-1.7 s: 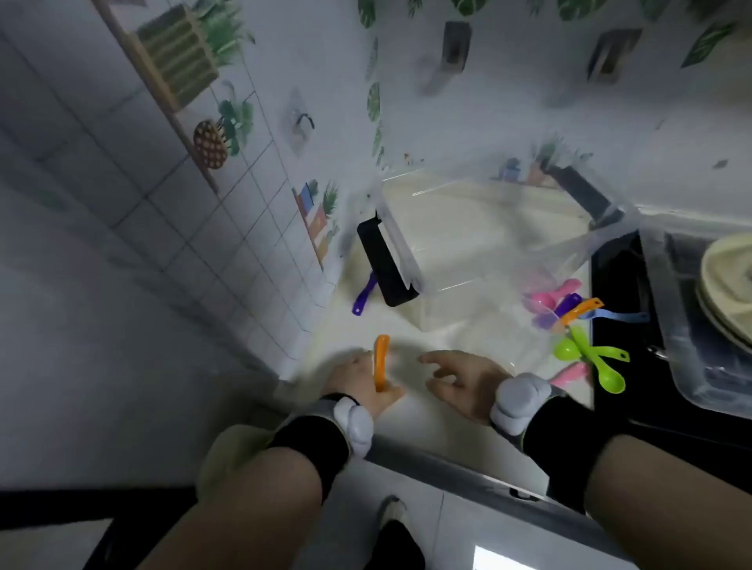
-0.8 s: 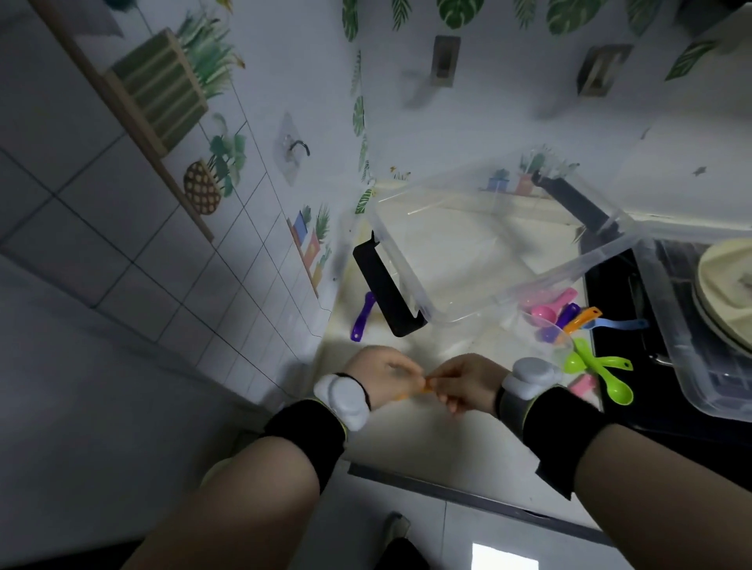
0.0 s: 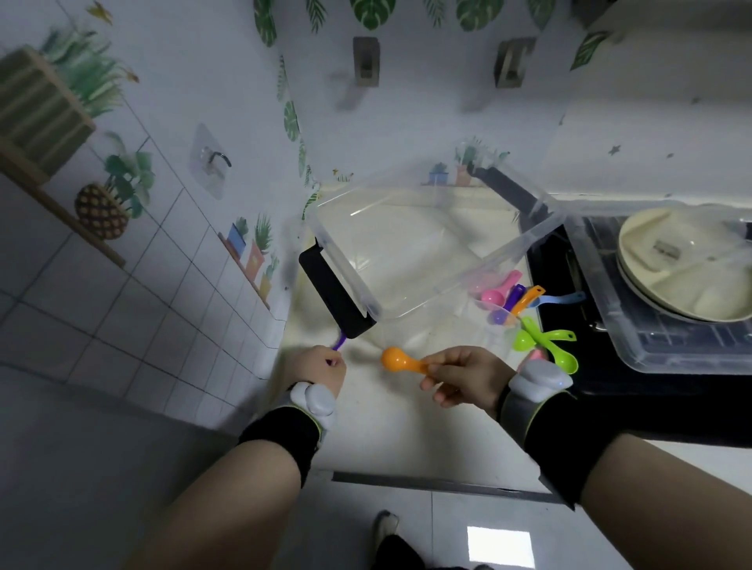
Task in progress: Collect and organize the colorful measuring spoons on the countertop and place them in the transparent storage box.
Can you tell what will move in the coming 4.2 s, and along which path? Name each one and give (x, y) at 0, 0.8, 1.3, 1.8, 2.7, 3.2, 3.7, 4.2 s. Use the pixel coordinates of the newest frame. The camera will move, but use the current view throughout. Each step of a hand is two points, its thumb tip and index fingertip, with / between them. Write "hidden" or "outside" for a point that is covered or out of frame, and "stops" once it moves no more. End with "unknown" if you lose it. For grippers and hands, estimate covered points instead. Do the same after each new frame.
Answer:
large orange measuring spoon: (409, 363) (535, 357) (656, 381) (610, 367) (531, 313) (486, 319) (480, 330) (494, 313)
purple measuring spoon: (340, 342) (488, 398) (597, 386) (593, 391) (535, 335) (489, 336) (482, 346) (496, 330)
small green measuring spoon: (550, 346) (550, 346) (550, 346) (550, 346) (550, 346) (553, 343) (533, 346) (546, 286)
left hand: (332, 360)/(329, 372) (520, 406)/(517, 400) (602, 387)/(628, 378) (602, 356)/(633, 374) (583, 330)/(576, 337) (511, 304)/(536, 317) (511, 325)/(527, 329) (512, 290)/(552, 310)
right hand: (428, 368)/(420, 369) (557, 381)/(550, 382) (662, 409)/(645, 372) (652, 439)/(597, 375) (530, 356)/(519, 334) (573, 349)/(564, 342) (592, 357)/(577, 352) (591, 281)/(589, 273)

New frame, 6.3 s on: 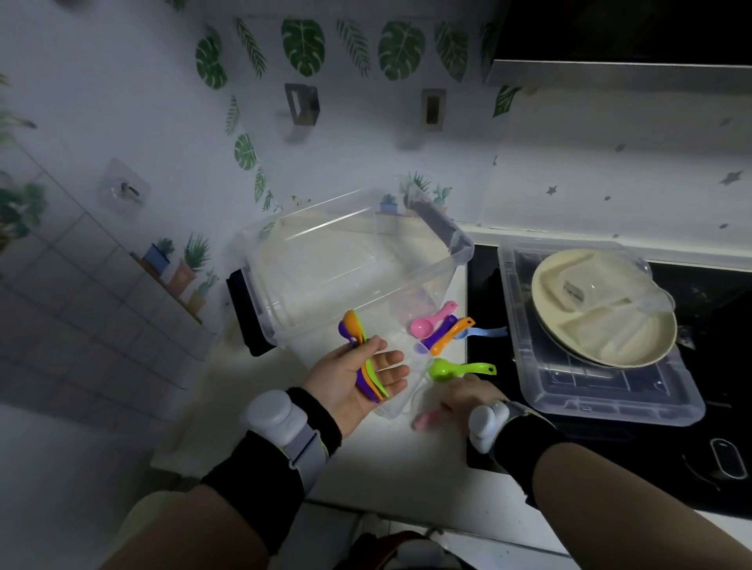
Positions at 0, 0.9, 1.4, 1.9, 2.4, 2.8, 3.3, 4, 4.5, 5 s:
large orange measuring spoon: (361, 347) (400, 359) (381, 386) (447, 403) (448, 371) (434, 349) (421, 343) (390, 328) (367, 340) (377, 343)
purple measuring spoon: (357, 364) (389, 367) (374, 397) (439, 411) (438, 381) (421, 358) (410, 357) (383, 340) (362, 346) (372, 352)
small green measuring spoon: (371, 367) (408, 367) (391, 399) (455, 418) (454, 389) (442, 359) (428, 361) (398, 336) (373, 339) (384, 346)
small pink measuring spoon: (431, 417) (451, 400) (489, 460) (474, 471) (473, 422) (488, 361) (454, 341) (404, 353) (382, 355) (393, 362)
large green measuring spoon: (459, 369) (459, 369) (459, 369) (459, 369) (459, 369) (459, 369) (459, 369) (459, 369) (443, 371) (453, 435)
left hand: (381, 337)/(388, 346) (429, 361)/(445, 367) (399, 381)/(412, 384) (466, 409)/(474, 413) (465, 383)/(474, 382) (451, 357)/(457, 365) (443, 344)/(463, 355) (409, 325)/(419, 337) (386, 330)/(402, 337) (396, 336)/(413, 342)
right hand: (430, 418)/(421, 401) (440, 341)/(427, 343) (510, 403)/(509, 407) (472, 477)/(472, 448) (479, 437)/(477, 425) (471, 377)/(478, 351) (462, 323)/(454, 302) (456, 321)/(453, 316) (454, 360)/(456, 357) (446, 418)/(441, 388)

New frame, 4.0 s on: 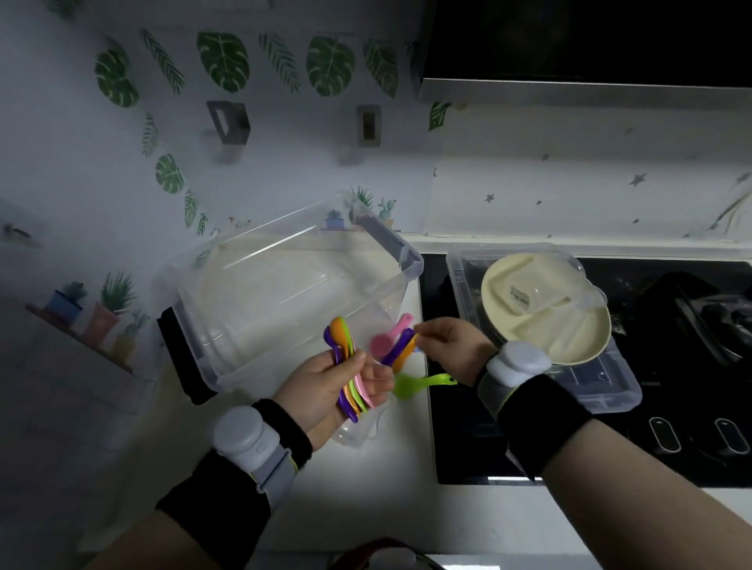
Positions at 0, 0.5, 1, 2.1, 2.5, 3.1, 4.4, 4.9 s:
large orange measuring spoon: (345, 358) (322, 373) (333, 375) (363, 380) (342, 376) (318, 385) (348, 383) (340, 390)
purple measuring spoon: (340, 373) (318, 380) (328, 386) (359, 398) (339, 388) (315, 399) (344, 396) (334, 403)
small green measuring spoon: (354, 370) (330, 377) (341, 382) (373, 404) (352, 387) (327, 393) (357, 391) (347, 397)
small pink measuring spoon: (362, 385) (339, 389) (352, 395) (385, 415) (364, 411) (333, 404) (367, 402) (357, 409)
large green measuring spoon: (422, 383) (406, 387) (422, 455) (382, 360) (353, 368) (334, 377) (361, 369) (353, 379)
large pink measuring spoon: (390, 337) (390, 337) (390, 337) (390, 337) (390, 337) (385, 338) (376, 367) (361, 372)
left hand: (365, 351)/(377, 365) (342, 359)/(359, 365) (353, 364)/(371, 369) (382, 378)/(394, 376) (366, 366)/(378, 366) (350, 383)/(356, 382) (372, 377)/(386, 367) (369, 392)/(376, 388)
right hand: (413, 338)/(409, 332) (415, 374)/(417, 370) (413, 438)/(405, 406) (382, 384)/(390, 381) (372, 394)/(362, 387) (382, 340)/(396, 359) (371, 374)/(372, 378) (358, 380)/(360, 383)

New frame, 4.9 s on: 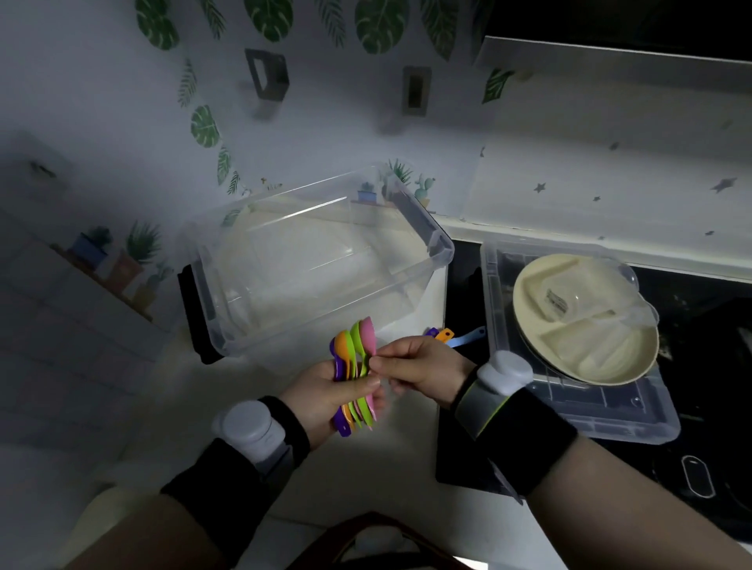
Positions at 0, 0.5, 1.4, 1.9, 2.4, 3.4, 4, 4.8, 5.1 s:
large orange measuring spoon: (345, 374) (321, 377) (315, 381) (368, 368) (357, 373) (312, 394) (308, 391) (357, 381) (346, 382)
purple measuring spoon: (338, 385) (318, 391) (309, 393) (363, 379) (353, 388) (309, 407) (305, 403) (351, 392) (342, 393)
small green measuring spoon: (353, 382) (330, 383) (323, 387) (376, 375) (365, 382) (320, 400) (317, 398) (364, 389) (353, 390)
small pink measuring spoon: (360, 397) (339, 398) (333, 402) (385, 391) (374, 398) (332, 415) (328, 412) (372, 404) (363, 405)
large green measuring spoon: (361, 364) (336, 367) (329, 369) (382, 354) (371, 362) (326, 375) (324, 374) (374, 368) (362, 369)
large pink measuring spoon: (370, 358) (343, 360) (335, 361) (390, 350) (377, 354) (331, 370) (330, 369) (380, 364) (370, 365)
purple measuring spoon: (431, 333) (407, 354) (406, 320) (415, 357) (392, 374) (334, 393) (331, 390) (385, 386) (374, 387)
blue measuring spoon: (466, 338) (466, 338) (466, 338) (466, 338) (466, 338) hidden (426, 347) (392, 372) (382, 374)
left hand: (375, 380)/(384, 378) (355, 378)/(363, 370) (348, 377)/(356, 368) (403, 360)/(417, 353) (388, 366)/(404, 360) (347, 384)/(357, 379) (344, 384)/(353, 377) (394, 378)/(403, 363) (389, 381)/(392, 371)
right hand: (366, 366)/(368, 370) (413, 360)/(411, 341) (414, 329)/(418, 329) (401, 350)/(401, 354) (379, 356)/(378, 361) (434, 347)/(433, 340) (427, 338)/(428, 337) (383, 332)/(374, 338) (412, 306)/(403, 312)

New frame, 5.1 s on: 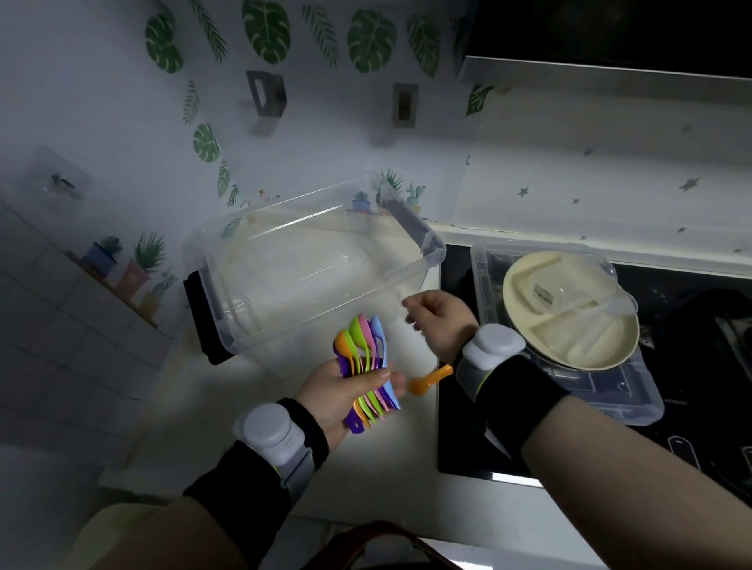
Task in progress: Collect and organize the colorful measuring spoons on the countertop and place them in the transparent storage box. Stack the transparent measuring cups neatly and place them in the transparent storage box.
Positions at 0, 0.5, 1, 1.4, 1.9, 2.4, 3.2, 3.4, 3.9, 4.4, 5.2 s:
large orange measuring spoon: (350, 374) (335, 385) (326, 378) (358, 367) (356, 364) (391, 423) (316, 218) hidden hidden hidden (372, 265)
purple measuring spoon: (347, 384) (331, 397) (323, 391) (353, 377) (351, 377) (390, 451) (314, 236) hidden hidden hidden (379, 264)
small green measuring spoon: (357, 381) (342, 391) (334, 385) (366, 375) (365, 371) (400, 421) (320, 217) hidden hidden hidden (368, 267)
small pink measuring spoon: (367, 395) (354, 405) (346, 399) (375, 388) (373, 384) (402, 430) hidden hidden hidden hidden (363, 268)
large green measuring spoon: (364, 361) (349, 370) (341, 364) (371, 352) (369, 348) (402, 399) (325, 214) hidden hidden hidden (359, 269)
large pink measuring spoon: (372, 355) (355, 364) (348, 358) (378, 345) (376, 341) (413, 389) (329, 202) (334, 222) hidden hidden (353, 270)
purple measuring spoon: (378, 370) (362, 380) (356, 374) (385, 362) (384, 355) (425, 405) (331, 216) hidden hidden hidden (348, 272)
blue measuring spoon: (384, 362) (367, 371) (360, 365) (388, 343) (391, 351) (438, 412) (333, 215) hidden hidden hidden (344, 274)
small orange measuring spoon: (430, 380) (423, 384) (432, 345) (396, 336) (398, 347) (444, 403) (339, 207) (340, 228) hidden hidden (339, 276)
left hand: (390, 371)/(393, 361) (375, 382)/(380, 371) (368, 376)/(372, 361) (404, 361)/(401, 346) (403, 366)/(405, 351) (461, 451)/(455, 405) (223, 223)/(224, 228) (249, 223)/(245, 212) (254, 211)/(260, 204) stops
right hand: (409, 302)/(400, 308) (433, 371)/(436, 365) (427, 339)/(426, 331) (392, 328)/(373, 326) (401, 296)/(379, 306) (399, 411)/(350, 377) (320, 204)/(318, 194) (332, 226)/(330, 222) (358, 267)/(371, 268) (336, 267)/(365, 253) (328, 221)/(352, 236)

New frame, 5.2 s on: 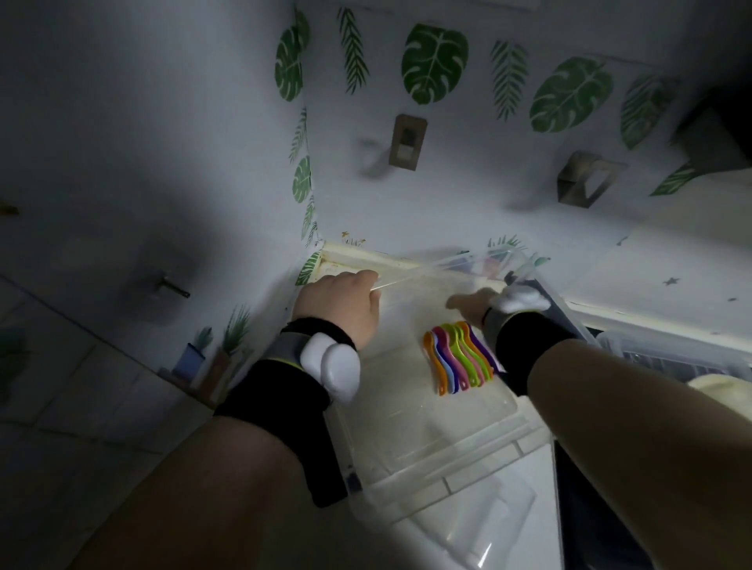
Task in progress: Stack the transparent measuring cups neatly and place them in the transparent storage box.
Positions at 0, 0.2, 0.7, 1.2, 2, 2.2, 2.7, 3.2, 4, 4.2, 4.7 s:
medium transparent measuring cup: outside outside outside outside outside outside outside outside (727, 492) (708, 494) (675, 499)
slim transparent measuring cup: outside outside outside outside outside outside outside outside outside outside (751, 473)
left hand: (375, 287)/(373, 273) (374, 289)/(372, 272) (514, 310)/(504, 318) outside outside outside outside outside (686, 515)/(655, 473) (554, 519)/(517, 486) outside/(460, 474)
right hand: (439, 293)/(459, 310) (484, 278)/(477, 285) (622, 360)/(619, 381) outside outside outside outside outside outside outside (726, 496)/outside

